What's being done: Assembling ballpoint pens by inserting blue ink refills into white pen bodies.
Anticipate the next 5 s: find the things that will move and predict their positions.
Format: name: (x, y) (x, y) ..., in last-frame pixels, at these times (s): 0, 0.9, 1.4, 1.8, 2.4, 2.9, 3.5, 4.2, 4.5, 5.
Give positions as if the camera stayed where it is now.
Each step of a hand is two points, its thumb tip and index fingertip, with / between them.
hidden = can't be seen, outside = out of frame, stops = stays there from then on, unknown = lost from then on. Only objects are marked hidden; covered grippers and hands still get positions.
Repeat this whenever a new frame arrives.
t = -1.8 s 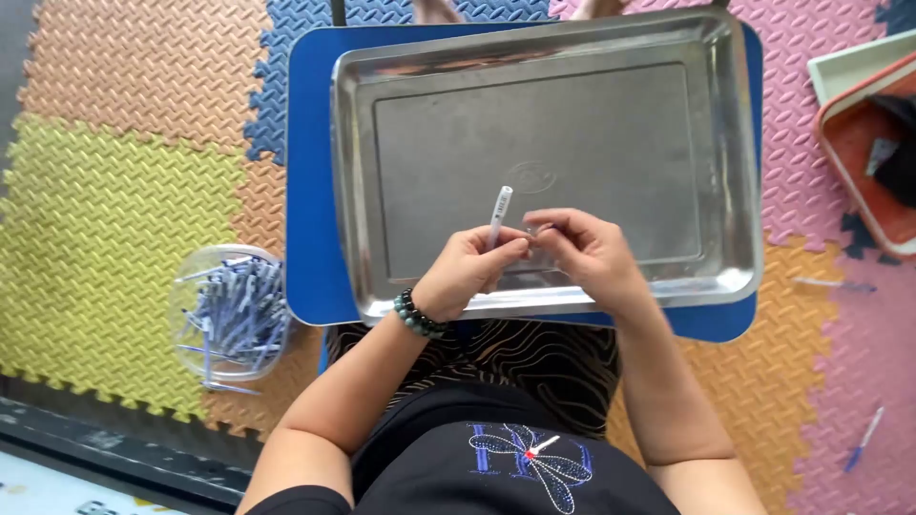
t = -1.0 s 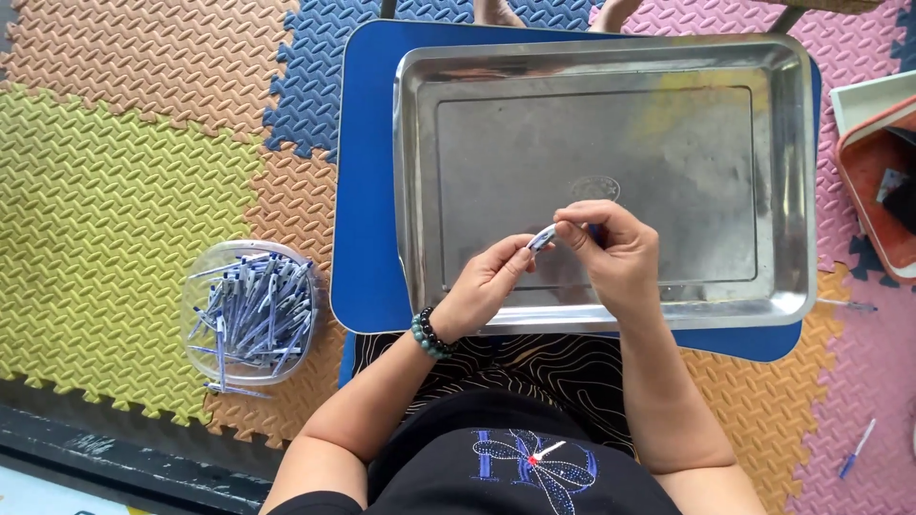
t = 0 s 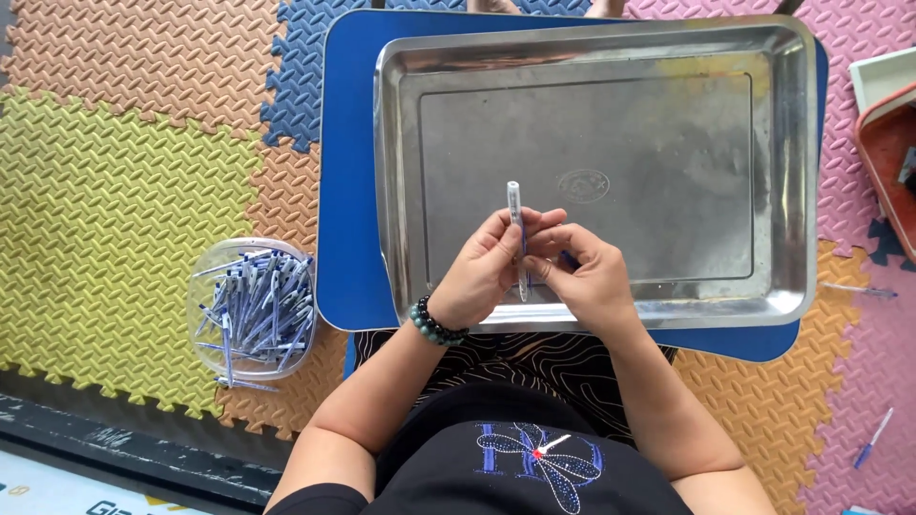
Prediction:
white pen body: (517, 236) (535, 246) (533, 244) (531, 238) (528, 242) (544, 243) (540, 239) (290, 229) hidden hidden
thin blue ink refill: (524, 246) (593, 198) (555, 214) hidden hidden hidden hidden hidden hidden hidden
blue pen plunger: (604, 217) (615, 219) (607, 216) (580, 200) (566, 222) (578, 215) (561, 221) hidden hidden hidden
clear plastic tub: (253, 310) (253, 310) (253, 310) (253, 310) (253, 310) (253, 310) (253, 310) (253, 310) (253, 310) (248, 269)
pile of assembled pens: (261, 308) (261, 308) (261, 308) (261, 308) (261, 308) (261, 308) (261, 308) (261, 308) (261, 308) (254, 269)
left hand: (513, 223)/(533, 213) (530, 263)/(540, 238) (524, 261)/(536, 233) (522, 260)/(532, 231) (513, 257)/(528, 233) (529, 259)/(542, 236) (521, 261)/(532, 239) (298, 260)/(290, 234) (248, 286)/(209, 267) (292, 316)/(291, 312)
right hand: (522, 263)/(529, 243) (569, 212)/(576, 207) (572, 215)/(564, 188) (579, 203)/(580, 201) (553, 225)/(552, 209) (586, 207)/(592, 191) (566, 216)/(562, 211) (555, 201)/(549, 164) (569, 197)/(564, 177) (602, 188)/(597, 183)

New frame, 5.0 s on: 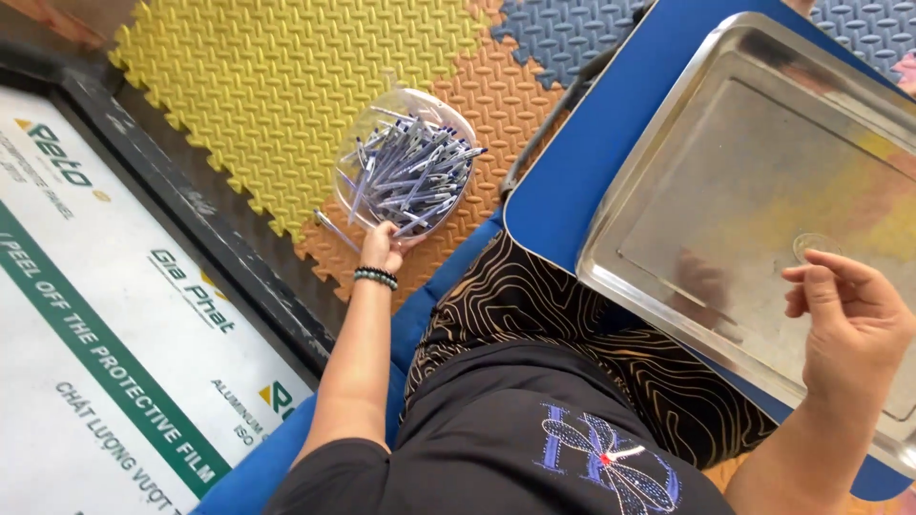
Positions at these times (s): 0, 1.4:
clear plastic tub: (406, 167) (523, 122)
pile of assembled pens: (411, 170) (524, 118)
left hand: (396, 227)/(397, 224) (356, 269)/(343, 266)
right hand: (818, 267)/(815, 260) (600, 172)/(565, 113)

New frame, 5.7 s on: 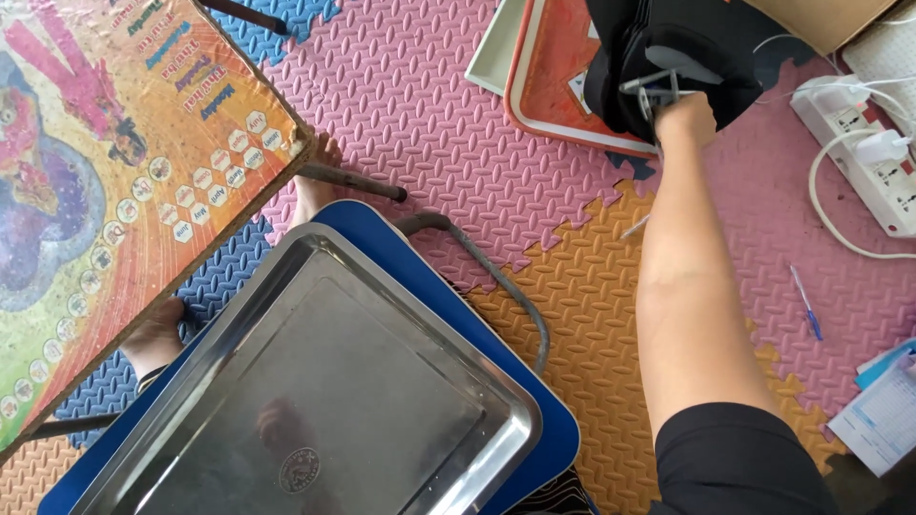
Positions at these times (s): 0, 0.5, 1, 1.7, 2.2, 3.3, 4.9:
white pen body: hidden (782, 79) (716, 218) (415, 417) outside outside hidden
blue pen plunger: hidden (787, 65) (706, 192) (393, 396) outside outside hidden
clear pen with blue cap: (635, 227) (635, 227) (635, 227) (635, 227) (635, 227) (635, 227) (658, 164)
right hand: (657, 108)/(671, 113) (800, 64)/(782, 47) (704, 197)/(698, 200) (408, 395)/(394, 406) outside outside (625, 177)/(636, 184)

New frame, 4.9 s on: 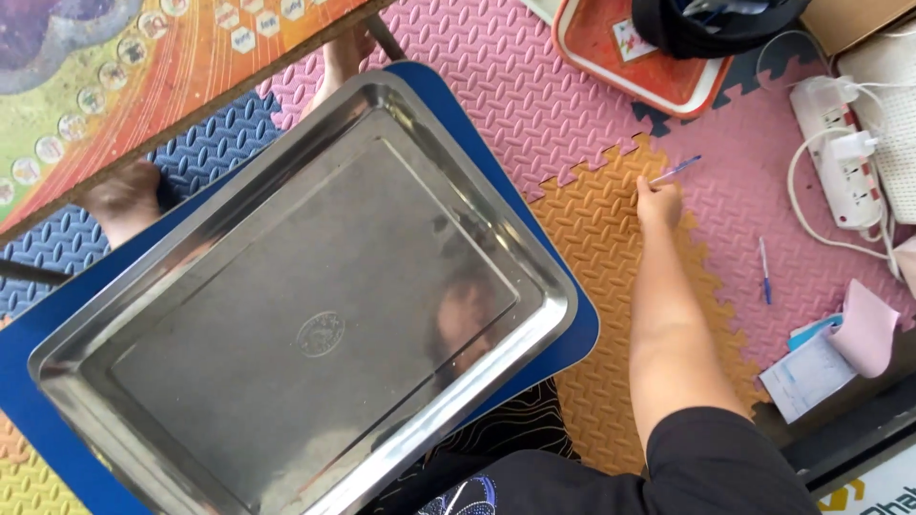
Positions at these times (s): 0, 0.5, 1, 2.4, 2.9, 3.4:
clear pen with blue cap: (673, 172) (662, 177) (666, 218) (635, 315) stops
right hand: (642, 176)/(649, 186) (649, 208)/(657, 210) (651, 211)/(673, 206) outside unknown

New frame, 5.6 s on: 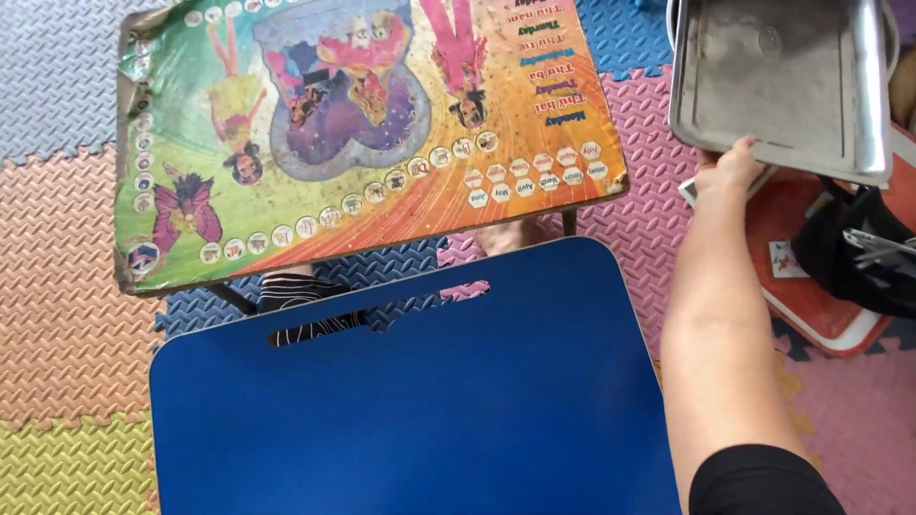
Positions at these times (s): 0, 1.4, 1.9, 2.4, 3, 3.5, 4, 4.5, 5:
large empty steel tray: (780, 72) hidden outside outside hidden hidden hidden hidden hidden
steel tray of pen parts: hidden hidden (804, 83) (647, 288) (418, 404) (377, 408) (455, 408) (441, 444) (426, 424)
blue folding lap table: (415, 408) (415, 408) (415, 408) (415, 408) (415, 408) (415, 408) (415, 408) (415, 408) (459, 347)

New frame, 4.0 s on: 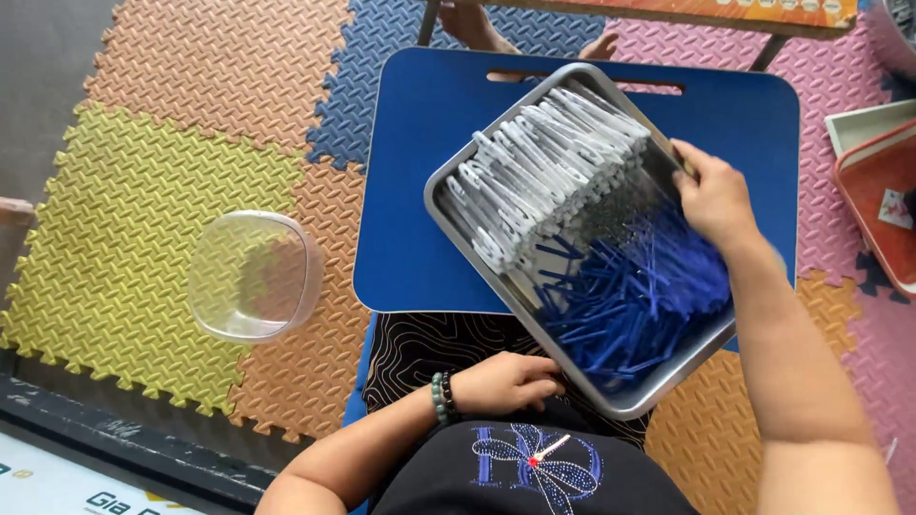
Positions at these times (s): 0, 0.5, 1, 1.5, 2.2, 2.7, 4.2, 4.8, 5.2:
steel tray of pen parts: (594, 240) (598, 241) (580, 235) (585, 253) (609, 262) stops
blue folding lap table: (575, 197) (575, 197) (585, 232) (593, 260) (637, 267) stops
white pen body: hidden hidden hidden hidden hidden hidden (569, 332) (587, 346) (594, 342)
left hand: (544, 389)/(558, 375) (524, 352)/(532, 329) (501, 334)/(515, 323) (489, 348)/(504, 341) (452, 310)/(432, 277) (445, 301)/(432, 269) (567, 345)/(579, 318) (582, 358)/(596, 336) (595, 351)/(613, 323)
right hand: (679, 181)/(672, 146) (642, 133)/(638, 94) (787, 330)/(770, 337) (785, 364)/(769, 377) (569, 317)/(580, 308) (569, 324)/(580, 327) (593, 313)/(599, 305) (608, 334)/(617, 328) (665, 293)/(669, 300)

